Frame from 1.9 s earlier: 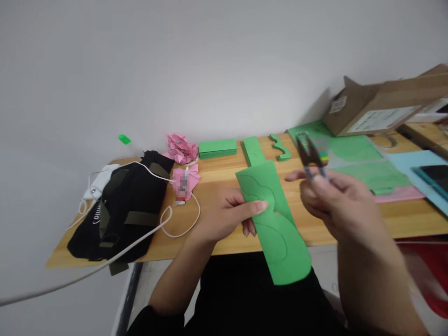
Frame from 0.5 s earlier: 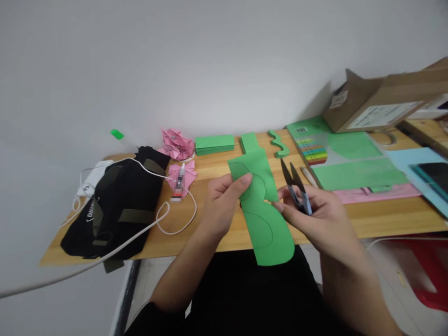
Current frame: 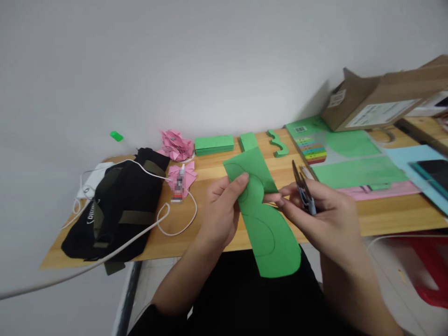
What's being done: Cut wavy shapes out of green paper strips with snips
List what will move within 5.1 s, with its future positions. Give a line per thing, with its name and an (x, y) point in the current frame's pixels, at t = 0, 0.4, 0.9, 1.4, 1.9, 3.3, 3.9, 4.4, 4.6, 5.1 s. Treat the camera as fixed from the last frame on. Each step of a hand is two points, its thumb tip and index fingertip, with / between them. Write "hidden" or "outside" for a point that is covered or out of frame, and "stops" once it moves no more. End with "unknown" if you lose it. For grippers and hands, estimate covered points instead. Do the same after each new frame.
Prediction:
green paper strip with drawn wavy outline: (262, 211) (262, 205) (272, 204) stops
thread snips with black blades and blue-grey handles: (304, 189) (303, 205) (291, 199) (286, 193) (285, 192) (285, 191) (283, 189) stops
left hand: (255, 171)/(253, 180) (244, 159)/(247, 168) (249, 174)/(258, 190) (252, 173)/(264, 195) (254, 173)/(268, 188) (255, 174)/(269, 191) (251, 173)/(266, 178) (252, 172)/(265, 181) (251, 171)/(262, 180) (251, 171)/(259, 197)
right hand: (272, 197)/(277, 199) (310, 209)/(289, 236) (296, 206)/(279, 236) (292, 202)/(276, 228) (297, 207)/(291, 237) (295, 205)/(292, 236) (295, 202)/(300, 240) (291, 200)/(292, 233) (291, 201)/(290, 232) (292, 201)/(287, 234)

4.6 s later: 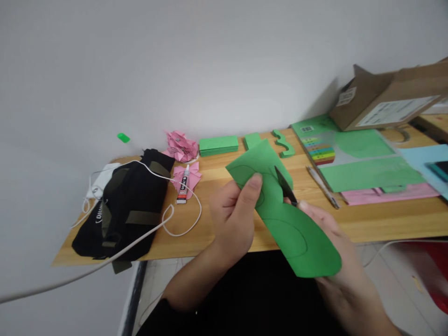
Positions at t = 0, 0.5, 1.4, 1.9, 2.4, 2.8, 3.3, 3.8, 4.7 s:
green paper strip with drawn wavy outline: (280, 208) (280, 209) (282, 209) (278, 209) (277, 209) (275, 210) (274, 210) (269, 208) (267, 207)
left hand: (257, 173)/(268, 183) (257, 174)/(266, 200) (258, 174)/(269, 201) (263, 174)/(268, 202) (262, 173)/(267, 200) (261, 173)/(270, 197) (264, 175)/(266, 200) (265, 175)/(251, 211) (259, 176)/(248, 207)
right hand: (300, 205)/(299, 237) (301, 205)/(295, 238) (300, 204)/(299, 237) (301, 204)/(311, 243) (297, 203)/(297, 234) (294, 203)/(307, 238) (298, 205)/(311, 240) (299, 202)/(311, 236) (295, 198)/(309, 237)

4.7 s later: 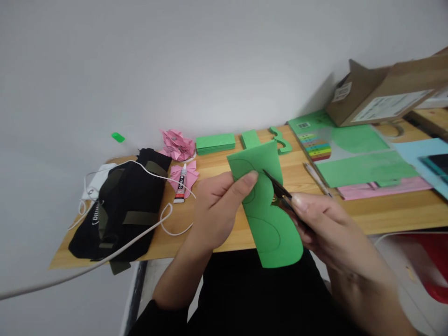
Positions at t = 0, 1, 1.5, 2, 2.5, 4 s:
green paper strip with drawn wavy outline: (263, 204) (259, 216) (260, 219) (259, 221) (252, 227) (261, 231)
thread snips with black blades and blue-grey handles: (283, 194) (287, 196) (289, 197) stops
left hand: (255, 173)/(245, 204) (264, 175)/(249, 207) (264, 176)/(253, 209) (263, 176)/(273, 205) (262, 180)/(270, 201) (275, 190)/(269, 216)
right hand: (291, 194)/(305, 232) (298, 200)/(318, 235) (299, 202)/(319, 237) (302, 203)/(322, 241) (299, 205)/(324, 244) (293, 197)/(317, 241)

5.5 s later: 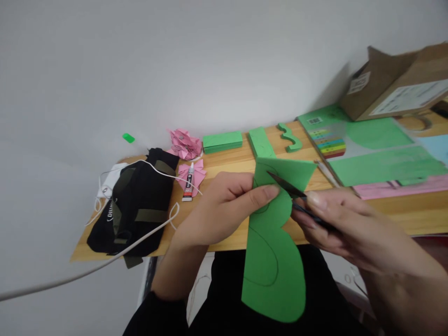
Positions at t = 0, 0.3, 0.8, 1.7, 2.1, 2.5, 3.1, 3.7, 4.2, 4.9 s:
green paper strip with drawn wavy outline: (271, 231) (271, 232) (270, 235) (279, 233) (282, 232) (281, 234) (282, 233) (288, 232) (286, 231) (281, 226)
thread snips with black blades and blue-grey handles: (298, 197) (297, 197) (296, 197) (298, 193) (298, 190) (297, 191) (293, 189) (290, 186) (286, 185) (281, 181)
left hand: (283, 187)/(274, 216) (282, 187)/(275, 217) (285, 188)/(276, 218) (285, 181)/(283, 206) (283, 181)/(287, 203) (282, 182)/(284, 206) (274, 179)/(293, 200) (270, 178)/(295, 182) (267, 177)/(291, 169) (268, 173)/(287, 176)
right hand: (302, 193)/(321, 234) (302, 192)/(317, 234) (301, 192)/(326, 234) (301, 187)/(323, 235) (301, 187)/(322, 233) (303, 190)/(325, 236) (299, 185)/(322, 237) (299, 188)/(317, 238) (289, 191)/(307, 236) (287, 186)/(302, 231)

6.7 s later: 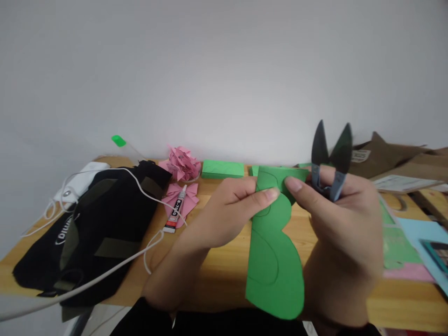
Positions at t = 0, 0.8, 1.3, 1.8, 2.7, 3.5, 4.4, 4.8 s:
green paper strip with drawn wavy outline: (272, 234) (283, 227) (281, 233) (256, 213) (267, 228) (266, 234) (272, 235) (272, 235)
thread snips with black blades and blue-grey handles: (329, 169) (341, 165) (346, 169) (315, 186) (285, 190) (285, 185) stops
left hand: (284, 188)/(272, 221) (286, 191)/(278, 213) (277, 181)/(261, 214) (244, 154)/(239, 188) (258, 166)/(285, 176) (266, 162)/(259, 199) (261, 165)/(265, 203) (261, 164)/(268, 204)
right hand: (283, 177)/(300, 205) (290, 176)/(294, 180) (290, 178)/(309, 209) (326, 183)/(307, 218) (284, 192)/(287, 228) (287, 182)/(297, 222) (283, 186)/(293, 233) (284, 184)/(293, 232)

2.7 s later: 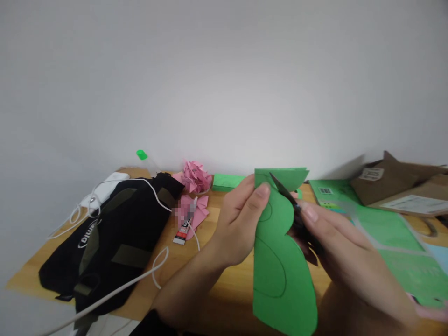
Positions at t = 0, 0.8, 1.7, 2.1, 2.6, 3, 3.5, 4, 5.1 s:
green paper strip with drawn wavy outline: (279, 240) (279, 244) (284, 245) (284, 245) (284, 246) (284, 246) (285, 246) (283, 247) (272, 249)
left hand: (269, 182)/(295, 191) (277, 178)/(271, 212) (273, 180)/(276, 216) (272, 180)/(280, 217) (274, 182)/(278, 217) (276, 181)/(276, 217) (272, 180)/(291, 199) (270, 178)/(283, 216) (282, 181)/(275, 220)
right hand: (294, 206)/(299, 242) (296, 196)/(309, 236) (293, 200)/(305, 247) (294, 198)/(305, 246) (295, 198)/(305, 248) (294, 199)/(302, 247) (293, 202)/(303, 253) (293, 202)/(307, 252) (298, 203)/(304, 251)

